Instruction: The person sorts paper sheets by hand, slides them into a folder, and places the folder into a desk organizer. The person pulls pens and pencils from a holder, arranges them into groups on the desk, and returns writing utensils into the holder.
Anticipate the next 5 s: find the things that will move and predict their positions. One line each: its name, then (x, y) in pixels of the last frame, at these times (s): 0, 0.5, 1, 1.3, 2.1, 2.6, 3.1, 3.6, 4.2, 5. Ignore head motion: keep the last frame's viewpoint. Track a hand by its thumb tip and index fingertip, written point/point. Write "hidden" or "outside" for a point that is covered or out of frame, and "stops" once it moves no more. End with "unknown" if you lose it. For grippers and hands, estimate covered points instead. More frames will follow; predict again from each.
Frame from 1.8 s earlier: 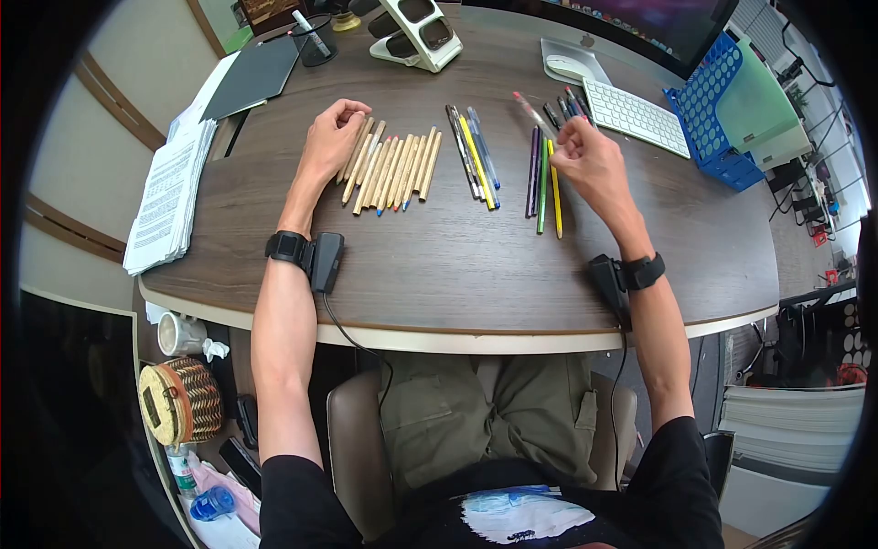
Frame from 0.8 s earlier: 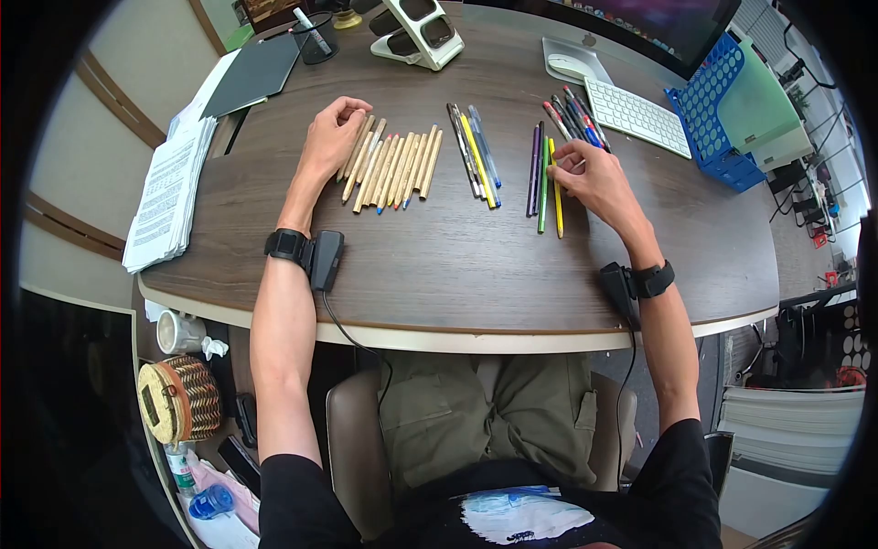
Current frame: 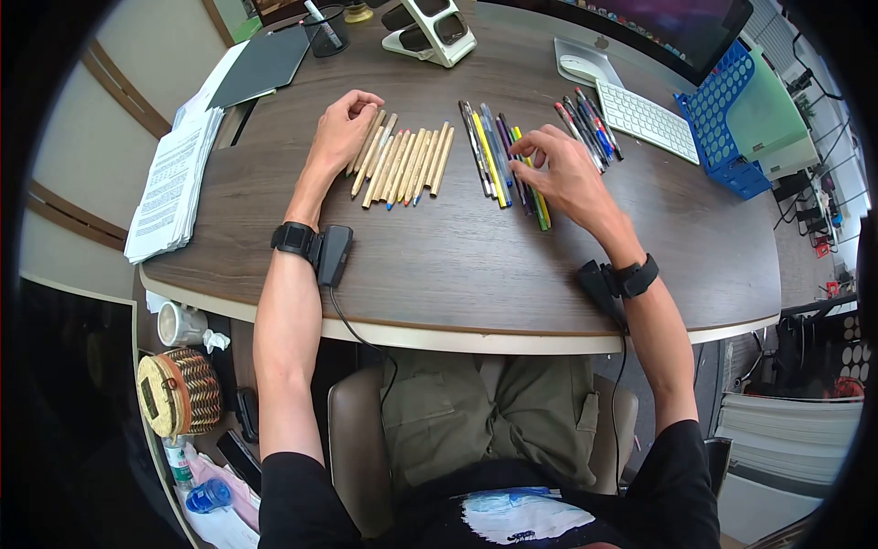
pair of translucent blue and gray pens: (495, 143) (490, 137) (495, 132) (504, 128) (512, 137) (510, 135) (576, 130) (562, 145) stops
bunch of purple, black, green and yellow pencils: (525, 172) (533, 193) (533, 193) (533, 193) (533, 193) (537, 208) (535, 172) stops
right hand: (516, 166)/(521, 154) (497, 163)/(505, 153) (505, 153)/(511, 139) (515, 149)/(522, 137) (508, 160)/(518, 146) (513, 156)/(514, 140) (591, 150)/(590, 142) (570, 170)/(578, 159) (581, 156)/(585, 146) (586, 156)/(592, 147)

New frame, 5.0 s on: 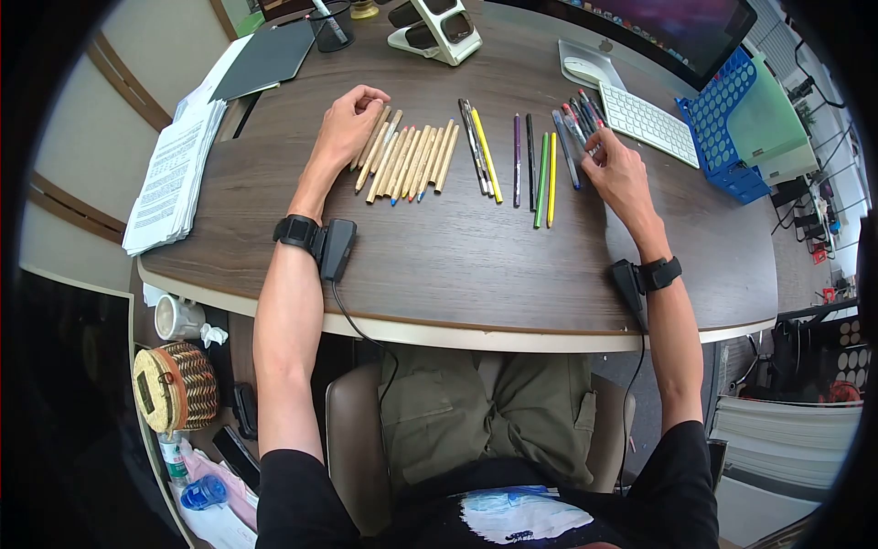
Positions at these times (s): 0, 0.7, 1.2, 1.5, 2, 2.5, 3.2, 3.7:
right hand: (589, 157)/(595, 148) (580, 165)/(585, 154) (604, 152)/(606, 150) (610, 187)/(604, 165) (602, 191)/(595, 167) stops

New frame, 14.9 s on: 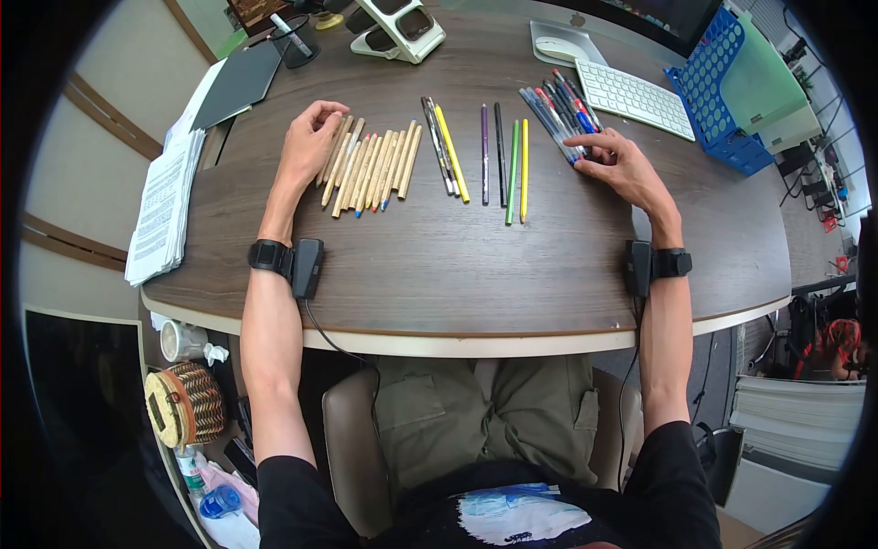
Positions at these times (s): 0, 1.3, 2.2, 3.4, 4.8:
right hand: (577, 167)/(569, 144) (576, 166)/(570, 142) (573, 171)/(564, 145) (601, 139)/(601, 124) (597, 146)/(598, 127)

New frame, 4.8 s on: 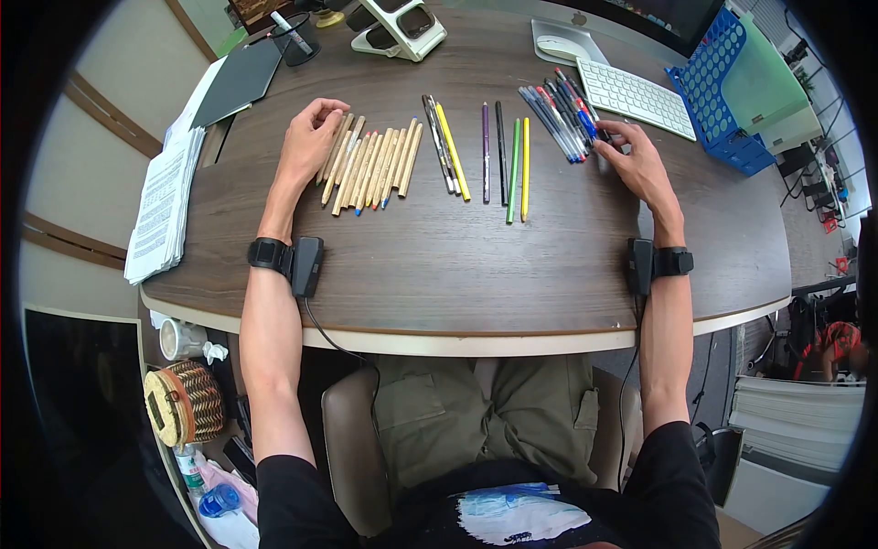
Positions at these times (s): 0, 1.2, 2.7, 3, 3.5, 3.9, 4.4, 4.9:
bunch of purple, black, green and yellow pencils: (509, 162) (505, 157) (488, 135) (488, 133) (484, 132) (482, 129) (482, 129) (469, 120)
bunch of yellow and black-and-white pencils: (446, 147) (446, 147) (464, 138) (465, 138) (462, 136) (458, 134) (459, 134) (449, 127)
right hand: (599, 145)/(600, 126) (513, 157)/(513, 151) (473, 161)/(494, 121) (476, 156)/(497, 125) (475, 156)/(497, 128) (476, 156)/(496, 127) (478, 153)/(495, 121) (475, 219)/(484, 136)

